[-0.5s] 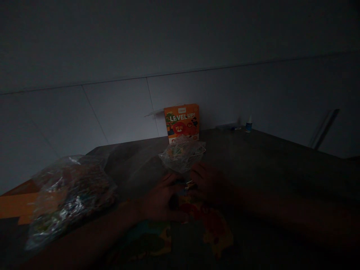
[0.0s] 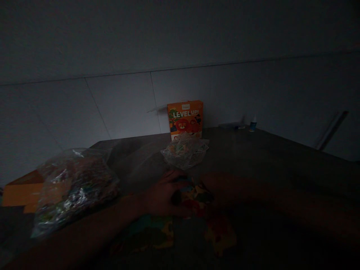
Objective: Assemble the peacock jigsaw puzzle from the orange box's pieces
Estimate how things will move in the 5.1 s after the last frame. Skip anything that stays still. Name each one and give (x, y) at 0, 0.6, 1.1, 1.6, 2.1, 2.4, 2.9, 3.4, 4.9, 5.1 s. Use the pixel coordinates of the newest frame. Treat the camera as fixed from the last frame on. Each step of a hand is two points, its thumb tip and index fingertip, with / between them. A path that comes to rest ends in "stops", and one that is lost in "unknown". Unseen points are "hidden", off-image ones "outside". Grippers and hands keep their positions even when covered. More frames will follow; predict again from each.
bunch of red and yellow jigsaw pieces: (204, 206) (203, 204) (199, 208) (195, 208) (195, 211) (192, 209) (184, 188) (178, 186) (187, 189) (187, 190)
green jigsaw puzzle section: (146, 232) (146, 232) (146, 232) (146, 232) (146, 232) (146, 232) (146, 232) (146, 232) hidden (178, 226)
left hand: (190, 218)/(195, 186) (190, 217)/(197, 187) (190, 217)/(196, 186) (182, 208)/(193, 195) (183, 214)/(185, 195) (184, 205)/(181, 194) (177, 181)/(179, 183) (160, 175)/(172, 181) unknown
right hand: (207, 214)/(202, 196) (199, 192)/(200, 189) (215, 257)/(195, 237) (201, 234)/(198, 204) (201, 236)/(205, 218) (206, 237)/(200, 208) (194, 199)/(194, 193) (186, 195)/(187, 196) (185, 188)/(191, 190) (185, 188)/(192, 190)

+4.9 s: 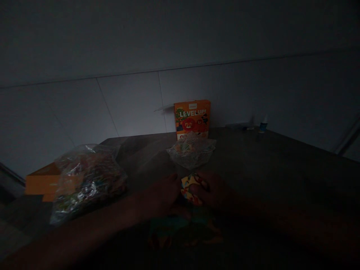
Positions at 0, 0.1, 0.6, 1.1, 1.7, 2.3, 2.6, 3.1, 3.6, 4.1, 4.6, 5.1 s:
bunch of red and yellow jigsaw pieces: (193, 188) (193, 190) (192, 193) (196, 182) (194, 177) (195, 180) (189, 178) (189, 179) (185, 180) (187, 178) (187, 180) (189, 177)
green jigsaw puzzle section: hidden (184, 224) (189, 233) (189, 211) (188, 200) stops
right hand: (191, 187)/(197, 189) (191, 187)/(198, 189) (188, 196)/(196, 191) (192, 187)/(197, 181) (191, 186)/(190, 173) (190, 194)/(186, 169) (190, 190)/(188, 170) (191, 186)/(187, 171) (193, 186)/(189, 178) (196, 181)/(190, 173) (191, 188)/(186, 179) (193, 181)/(193, 172)

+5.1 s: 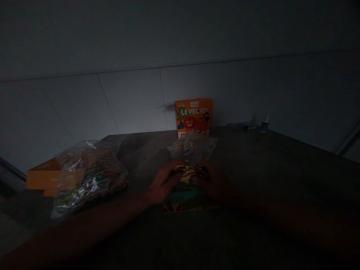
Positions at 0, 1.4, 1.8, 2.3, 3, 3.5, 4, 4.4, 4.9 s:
bunch of red and yellow jigsaw pieces: (190, 175) (196, 188) (193, 183) (193, 184) (194, 181) (199, 174) (197, 179) (192, 180) (191, 180)
left hand: (182, 175)/(187, 166) (172, 186)/(169, 183) (180, 190)/(185, 184) (180, 190)/(186, 171) (184, 183)/(184, 170) (185, 204)/(187, 181) (179, 188)/(180, 174) (180, 187)/(190, 174) (180, 180)/(185, 170)
right hand: (194, 179)/(194, 170) (196, 198)/(191, 182) (193, 185)/(196, 175) (193, 193)/(194, 177) (190, 188)/(190, 177) (195, 180)/(196, 167) (193, 185)/(192, 171) (191, 189)/(191, 173) (194, 192)/(190, 173)

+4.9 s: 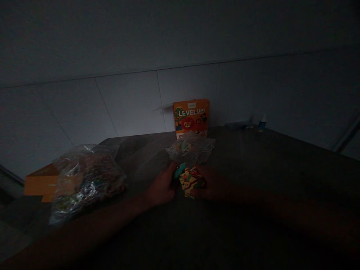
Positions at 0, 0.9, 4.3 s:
small clear plastic bag: (191, 149) (191, 149) (171, 155)
bunch of red and yellow jigsaw pieces: (190, 181) (190, 182) (169, 166)
left hand: (179, 182)/(184, 171) (179, 184)/(184, 175) (163, 147)/(163, 151)
right hand: (192, 194)/(188, 174) (195, 201)/(187, 172) (187, 158)/(188, 157)

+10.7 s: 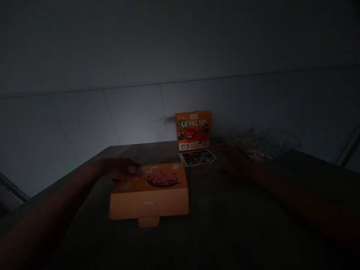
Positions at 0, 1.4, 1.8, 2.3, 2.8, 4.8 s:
flat orange box with hinged lid: (150, 191) (193, 199) (199, 207) (198, 208) (191, 227) (196, 227)
left hand: (140, 177)/(139, 173) (165, 175)/(163, 182) (171, 178)/(167, 188) (172, 180)/(168, 179) (179, 246)/(194, 219) (177, 226)/(196, 211)
right hand: (218, 170)/(212, 151) (215, 164)/(217, 167) (194, 218)/(179, 192) (196, 223)/(193, 199) (194, 256)/(191, 222) (219, 234)/(202, 210)

